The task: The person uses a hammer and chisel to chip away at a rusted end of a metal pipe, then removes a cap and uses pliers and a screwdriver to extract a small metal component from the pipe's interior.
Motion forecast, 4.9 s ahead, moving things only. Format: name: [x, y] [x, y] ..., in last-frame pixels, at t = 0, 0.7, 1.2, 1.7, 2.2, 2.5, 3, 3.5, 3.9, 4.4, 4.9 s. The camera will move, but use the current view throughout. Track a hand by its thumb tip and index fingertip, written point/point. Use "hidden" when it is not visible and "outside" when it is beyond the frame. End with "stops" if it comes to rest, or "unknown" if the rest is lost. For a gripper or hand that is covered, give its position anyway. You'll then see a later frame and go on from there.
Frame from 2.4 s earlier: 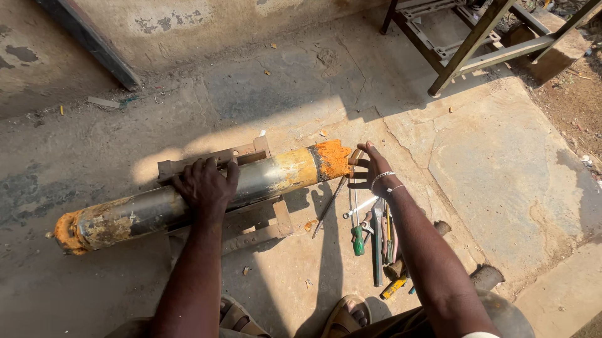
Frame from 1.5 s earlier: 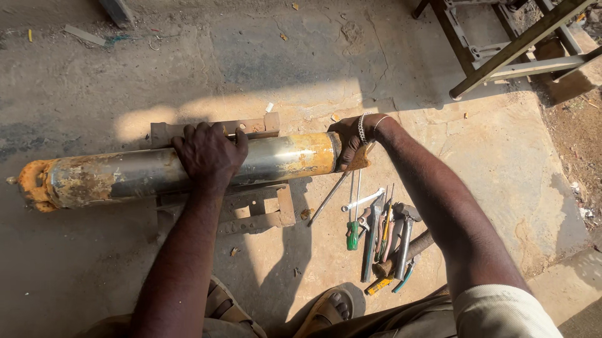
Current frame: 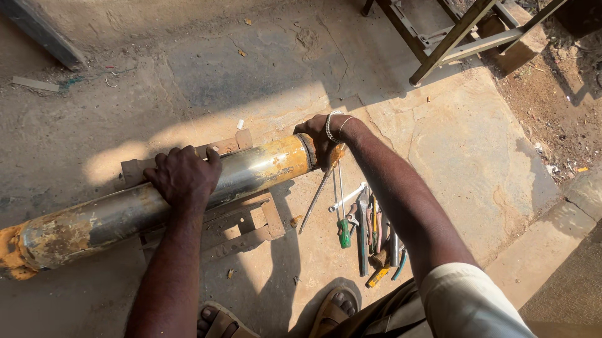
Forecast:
large wooden-handled screwdriver: [322, 184] [331, 188] [362, 221] stops
green-handled screwdriver: [343, 220] [344, 222] [358, 240] stops
right hand: [325, 170]/[301, 131] [326, 207]/[328, 181] [343, 189]/[349, 155] [339, 166]/[318, 135] [332, 179]/[331, 132] [327, 169]/[301, 133] [321, 171]/[302, 134] [326, 174]/[304, 138] [321, 174]/[303, 126] [320, 176]/[308, 129] [328, 189]/[317, 140]

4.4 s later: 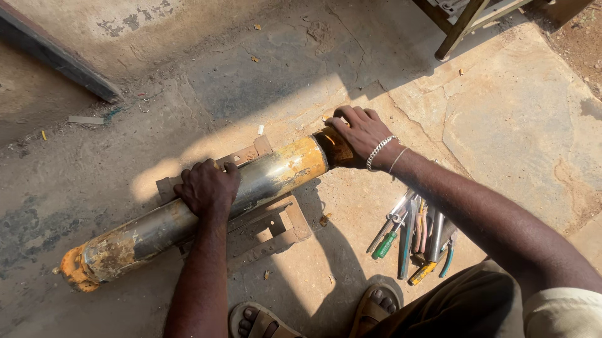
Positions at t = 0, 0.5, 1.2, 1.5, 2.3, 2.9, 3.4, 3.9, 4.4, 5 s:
rusty orange end cap: [338, 146] [341, 143] [347, 147] [347, 147] [345, 146] [347, 148] [345, 149] [349, 148] stops
left hand: [229, 166]/[213, 171] [231, 165]/[215, 172] [230, 165]/[214, 172] [231, 166]/[216, 171] [232, 166]/[216, 173] [232, 166]/[218, 174] [234, 167]/[218, 173] [236, 166]/[221, 174] stops
right hand: [344, 172]/[326, 125] [354, 184]/[336, 136] [349, 168]/[320, 131] [333, 160]/[320, 126] [345, 172]/[322, 134] [344, 171]/[317, 132] [343, 166]/[318, 131] [339, 165]/[320, 131] [349, 166]/[322, 133] [351, 169]/[324, 133]

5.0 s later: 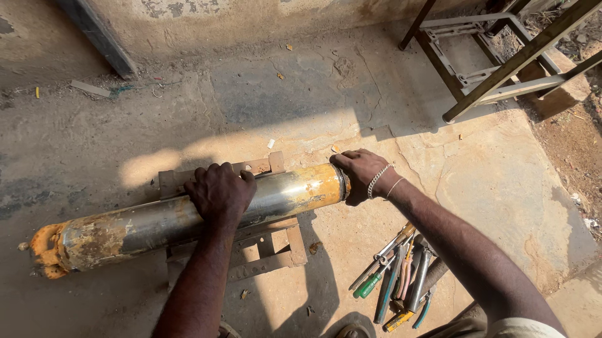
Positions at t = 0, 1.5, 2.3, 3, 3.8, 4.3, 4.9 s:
long steel pipe with rusty orange ends: [188, 218] [191, 214] [192, 214] [188, 214] [188, 214] [193, 214] [201, 213]
right hand: [351, 202]/[332, 162] [345, 202]/[325, 163] [343, 200]/[325, 165] [340, 199]/[326, 162] [343, 203]/[327, 160] [338, 195]/[332, 160] [345, 202]/[330, 160]

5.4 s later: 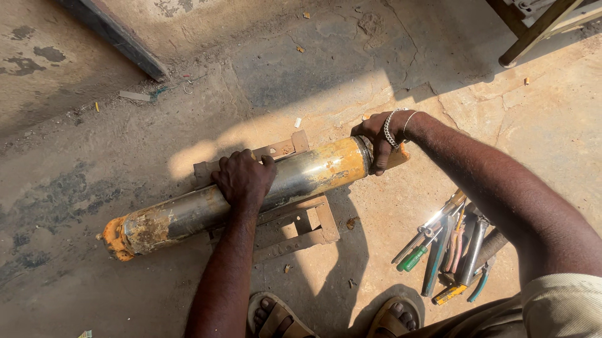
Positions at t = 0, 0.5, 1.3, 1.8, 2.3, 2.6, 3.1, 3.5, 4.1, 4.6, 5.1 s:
right hand: [381, 177]/[355, 144] [384, 176]/[360, 137] [382, 174]/[356, 142] [380, 177]/[362, 134] [374, 174]/[359, 132] [378, 177]/[353, 144] [371, 179]/[355, 134] [380, 179]/[351, 144] [373, 175]/[358, 132] [380, 178]/[359, 135] [386, 175]/[358, 140]

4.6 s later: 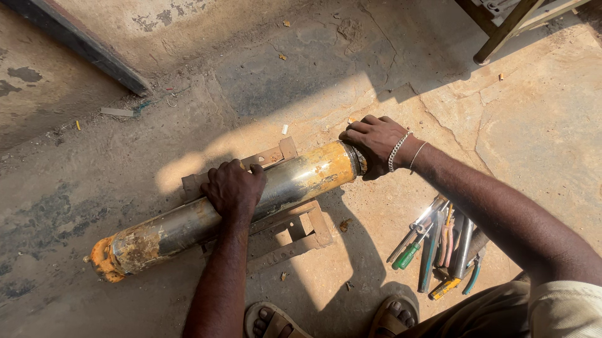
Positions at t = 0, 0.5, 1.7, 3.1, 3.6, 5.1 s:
long steel pipe with rusty orange ends: [226, 210] [225, 209] [225, 211] [218, 209] [203, 221] [226, 218]
rusty metal frame stand: [260, 207] [260, 207] [260, 207] [250, 216] [231, 225] [239, 220]
left hand: [254, 168]/[237, 170] [252, 168]/[234, 170] [257, 167]/[240, 172] [251, 166]/[228, 168] [224, 183]/[211, 186] [310, 215]/[313, 166]
right hand: [368, 178]/[346, 137] [375, 176]/[345, 142] [359, 179]/[370, 139] [304, 210]/[298, 207] [278, 240]/[274, 239] [337, 204]/[331, 176]

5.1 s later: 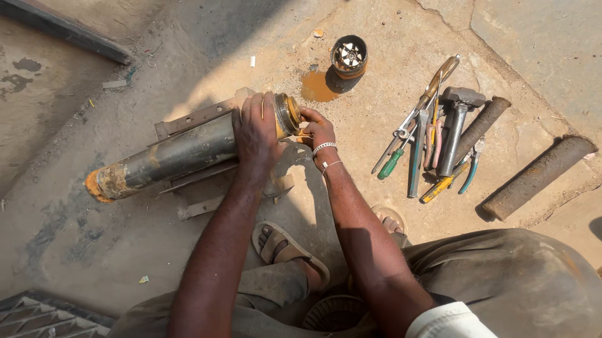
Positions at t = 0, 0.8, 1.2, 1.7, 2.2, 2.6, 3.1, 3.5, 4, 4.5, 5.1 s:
long steel pipe with rusty orange ends: [193, 150] [197, 145] [195, 144] [194, 144] [209, 139] [220, 129] [229, 124] [209, 134] [221, 140] [222, 138] [220, 143]
long-nosed pliers with pale pink handles: [430, 137] [430, 137] [430, 137] [430, 137] [430, 137] [430, 137] [433, 140] [446, 135] [421, 106] [350, 144] [332, 139]
small rusty metal piece: [300, 134] [299, 121] [307, 116] [320, 110] hidden hidden hidden hidden hidden hidden hidden
left hand: [281, 139]/[263, 87] [285, 146]/[270, 95] [281, 145]/[270, 95] [281, 148]/[269, 94] [287, 148]/[271, 96] [282, 152]/[261, 103] [289, 140]/[263, 101] [300, 141]/[287, 98] [288, 149]/[282, 128] [300, 151]/[278, 111] [293, 156]/[277, 121]
right hand: [300, 122]/[293, 96] [298, 123]/[296, 110] [300, 122]/[296, 109] [306, 108]/[302, 99] [452, 132]/[449, 122] [474, 159]/[488, 143] [426, 167]/[449, 133] [445, 159]/[445, 156] [407, 159]/[407, 129] [368, 184]/[348, 161] [360, 178]/[333, 147]

